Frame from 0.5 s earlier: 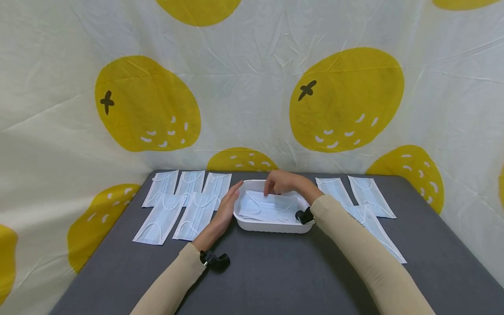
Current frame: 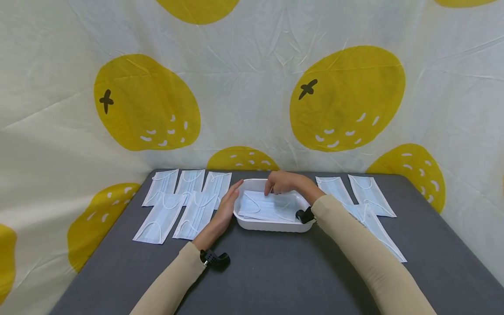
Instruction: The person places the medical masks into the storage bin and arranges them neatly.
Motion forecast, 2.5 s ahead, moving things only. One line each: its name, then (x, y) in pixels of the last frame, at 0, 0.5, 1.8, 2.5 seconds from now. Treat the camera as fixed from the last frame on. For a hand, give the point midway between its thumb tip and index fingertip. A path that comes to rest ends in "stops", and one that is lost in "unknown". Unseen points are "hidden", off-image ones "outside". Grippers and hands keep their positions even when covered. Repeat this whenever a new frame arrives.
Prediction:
right hand: (275, 194) (275, 191) (365, 182) (386, 188)

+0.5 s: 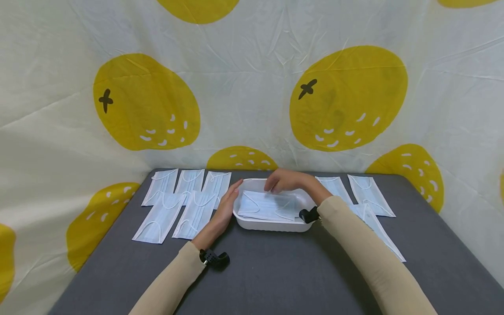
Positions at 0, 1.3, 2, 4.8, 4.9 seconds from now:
light blue medical mask: (370, 195) (370, 195) (370, 195) (380, 188) (381, 188)
right hand: (275, 191) (364, 181) (385, 188) (389, 190) (390, 189)

